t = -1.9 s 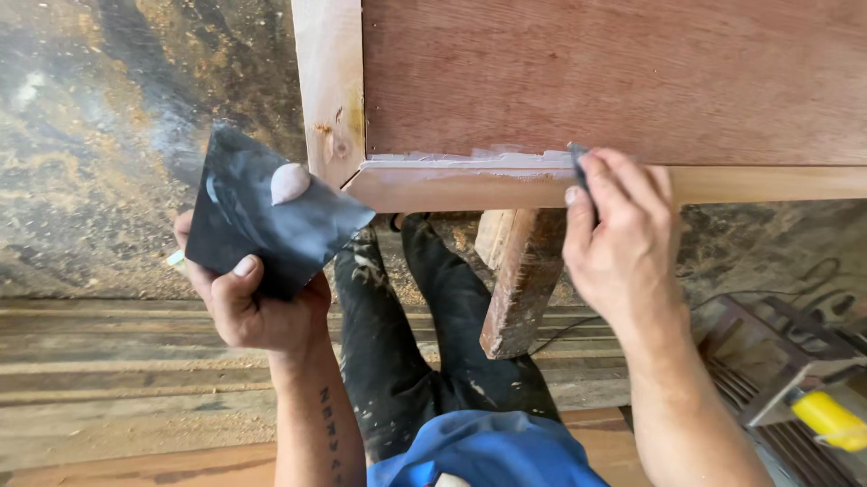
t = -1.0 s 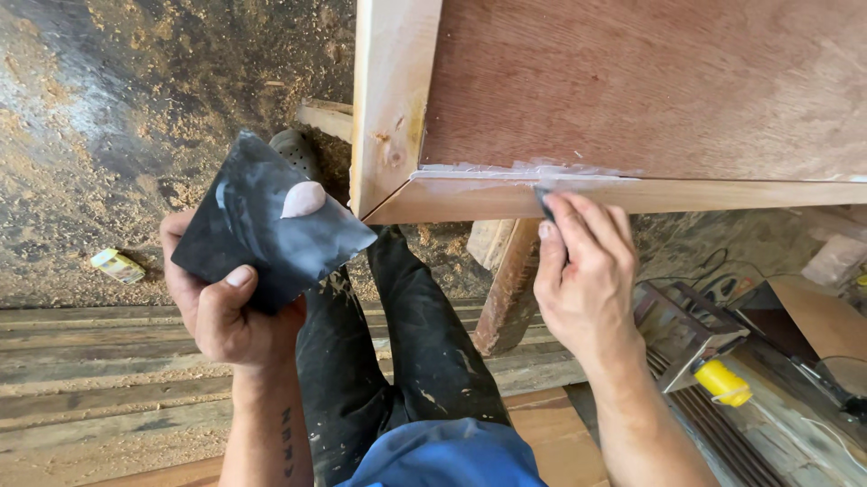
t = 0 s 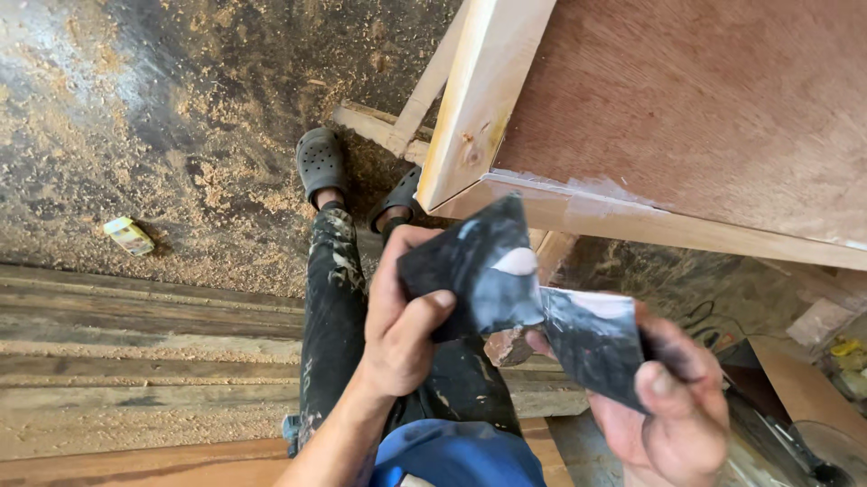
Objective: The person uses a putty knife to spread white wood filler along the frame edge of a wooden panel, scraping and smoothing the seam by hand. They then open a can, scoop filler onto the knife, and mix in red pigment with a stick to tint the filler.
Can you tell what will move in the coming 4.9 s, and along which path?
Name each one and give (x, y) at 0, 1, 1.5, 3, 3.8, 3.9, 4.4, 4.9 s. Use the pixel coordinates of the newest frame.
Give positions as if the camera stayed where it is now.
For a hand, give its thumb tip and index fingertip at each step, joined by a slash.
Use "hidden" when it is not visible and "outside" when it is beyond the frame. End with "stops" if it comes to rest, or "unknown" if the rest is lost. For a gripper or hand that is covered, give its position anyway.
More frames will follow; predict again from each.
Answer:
dark square metal scraper plate: (477, 273) (436, 354) (439, 349) (469, 336) (470, 331) (462, 335) (450, 331) (457, 329)
blue-grey steel putty blade: (596, 342) (575, 88) (585, 90) (696, 133) (632, 116) (566, 101) (550, 99) (588, 107)
left hand: (445, 300)/(448, 250) (426, 382)/(401, 345) (430, 377)/(410, 337) (461, 362)/(442, 323) (459, 362)/(434, 316) (452, 367)/(427, 321) (440, 363)/(417, 321) (447, 359)/(422, 316)
right hand: (652, 386)/(621, 322) (570, 143)/(542, 137) (577, 146)/(553, 140) (688, 192)/(658, 177) (638, 164)/(615, 151) (583, 144)/(565, 133) (566, 144)/(518, 148) (593, 159)/(554, 151)

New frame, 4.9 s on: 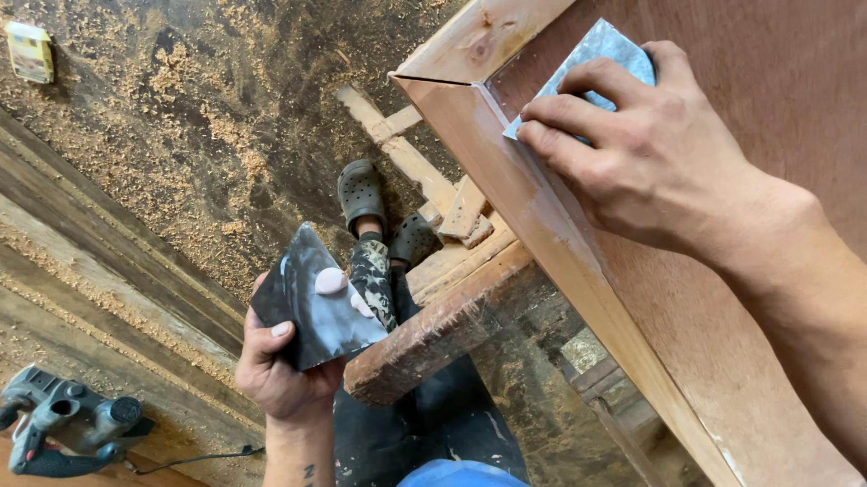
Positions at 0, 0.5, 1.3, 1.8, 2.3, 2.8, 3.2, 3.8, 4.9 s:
dark square metal scraper plate: (314, 303) (327, 312) (355, 322) (373, 313) (531, 347) (544, 313) (588, 293) (548, 332) (698, 202)
blue-grey steel putty blade: (588, 82) (610, 138) (642, 236) (653, 290) (627, 434) (602, 409) (603, 328) (510, 407) (611, 321)
left hand: (279, 328)/(285, 265) (294, 339)/(300, 278) (325, 347)/(334, 282) (346, 335)/(355, 268) (504, 367)/(500, 315) (519, 311)/(529, 277) (563, 292)/(601, 261) (545, 319)/(558, 294) (683, 185)/(726, 150)
right hand: (565, 151)/(532, 120) (589, 207)/(557, 172) (619, 293)/(600, 264) (631, 338)/(612, 311) (670, 462)/(647, 414) (586, 414)/(597, 383) (584, 359)/(602, 328) (515, 438)/(519, 421) (575, 313)/(590, 298)

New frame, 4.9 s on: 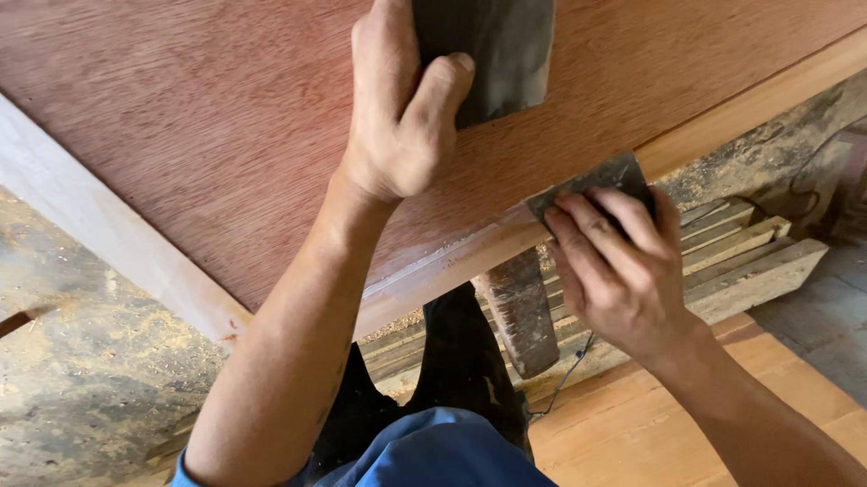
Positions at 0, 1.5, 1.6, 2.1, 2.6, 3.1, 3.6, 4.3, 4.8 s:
dark square metal scraper plate: (488, 47) (481, 30) (483, 33) (502, 40) (508, 36) (516, 34) (525, 24) (544, 35) (534, 42)
blue-grey steel putty blade: (593, 198) (651, 154) (620, 173) (519, 265) (669, 179) (592, 208) (511, 244) (577, 201) (573, 216)
left hand: (457, 64)/outside (437, 78)/(441, 9) (441, 84)/(446, 19) (456, 84)/(470, 8) (460, 81)/(473, 12) (468, 74)/(477, 5) (481, 68)/outside (502, 56)/outside (492, 54)/(481, 22)
right hand: (554, 241)/(550, 214) (646, 167)/(661, 145) (611, 197)/(629, 170) (501, 264)/(522, 235) (684, 189)/(683, 166) (602, 210)/(592, 193) (516, 253)/(507, 223) (556, 239)/(543, 207) (539, 250)/(532, 223)

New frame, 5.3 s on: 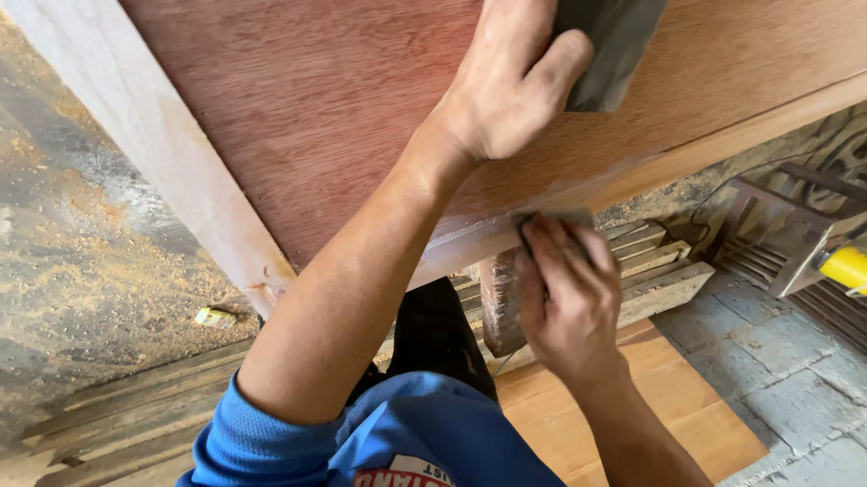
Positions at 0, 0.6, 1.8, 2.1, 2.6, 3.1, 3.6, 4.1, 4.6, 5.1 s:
dark square metal scraper plate: (575, 80) (547, 121) (626, 262) (601, 117) (596, 74) (586, 82) (593, 86) (582, 85) (569, 82) (592, 85)
blue-grey steel putty blade: (555, 233) (672, 252) (649, 294) (664, 256) (674, 168) (675, 156) (622, 168) (694, 157) (709, 161) (629, 198)
right hand: (516, 258)/(519, 227) (712, 276)/(687, 234) (646, 327)/(646, 301) (643, 262)/(643, 239) (626, 197)/(629, 176) (630, 198)/(634, 179) (607, 196)/(620, 178) (649, 188)/(656, 164) (678, 175)/(682, 158) (629, 211)/(627, 193)

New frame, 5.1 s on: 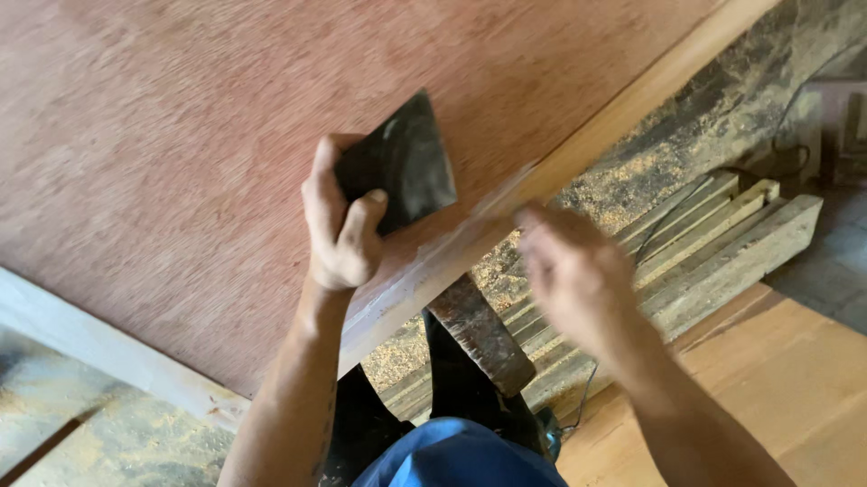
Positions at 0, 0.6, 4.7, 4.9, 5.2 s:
dark square metal scraper plate: (400, 165) (403, 166) hidden (314, 194) (244, 413)
blue-grey steel putty blade: (528, 222) (412, 297) (259, 463) outside outside
right hand: (532, 234)/(525, 217) (407, 329)/(414, 292) outside/(225, 459) outside/(266, 472) outside

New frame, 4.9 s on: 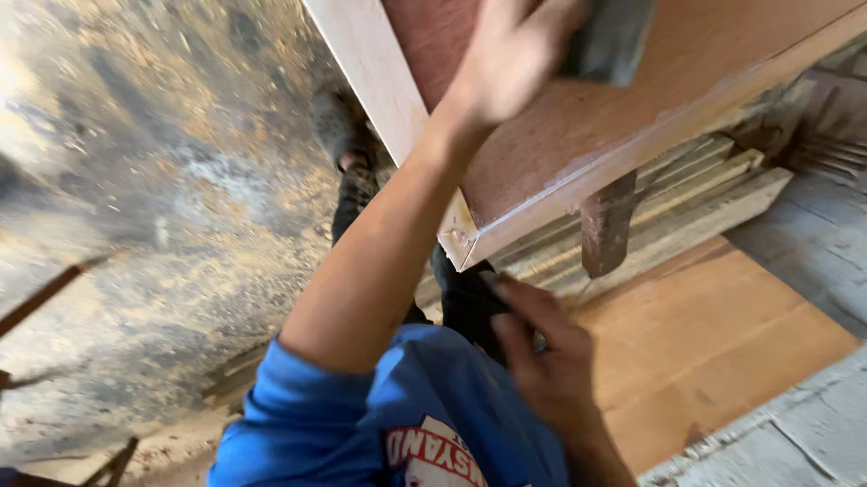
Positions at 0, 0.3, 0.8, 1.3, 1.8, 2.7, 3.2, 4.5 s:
dark square metal scraper plate: (607, 32) (516, 227) (565, 401) (497, 408) (466, 475) outside outside (620, 463)
blue-grey steel putty blade: (512, 308) (635, 329) (591, 390) (585, 450) outside outside outside (722, 446)
left hand: (578, 14)/outside (483, 243)/(486, 185) (535, 414)/(545, 382) (474, 417)/(476, 395) outside/(449, 459) outside outside (598, 482)/(609, 456)
right hand: (504, 321)/(504, 285) (697, 349)/(661, 300) (572, 392)/(573, 365) (621, 445)/(600, 429) outside outside outside (743, 459)/(746, 448)

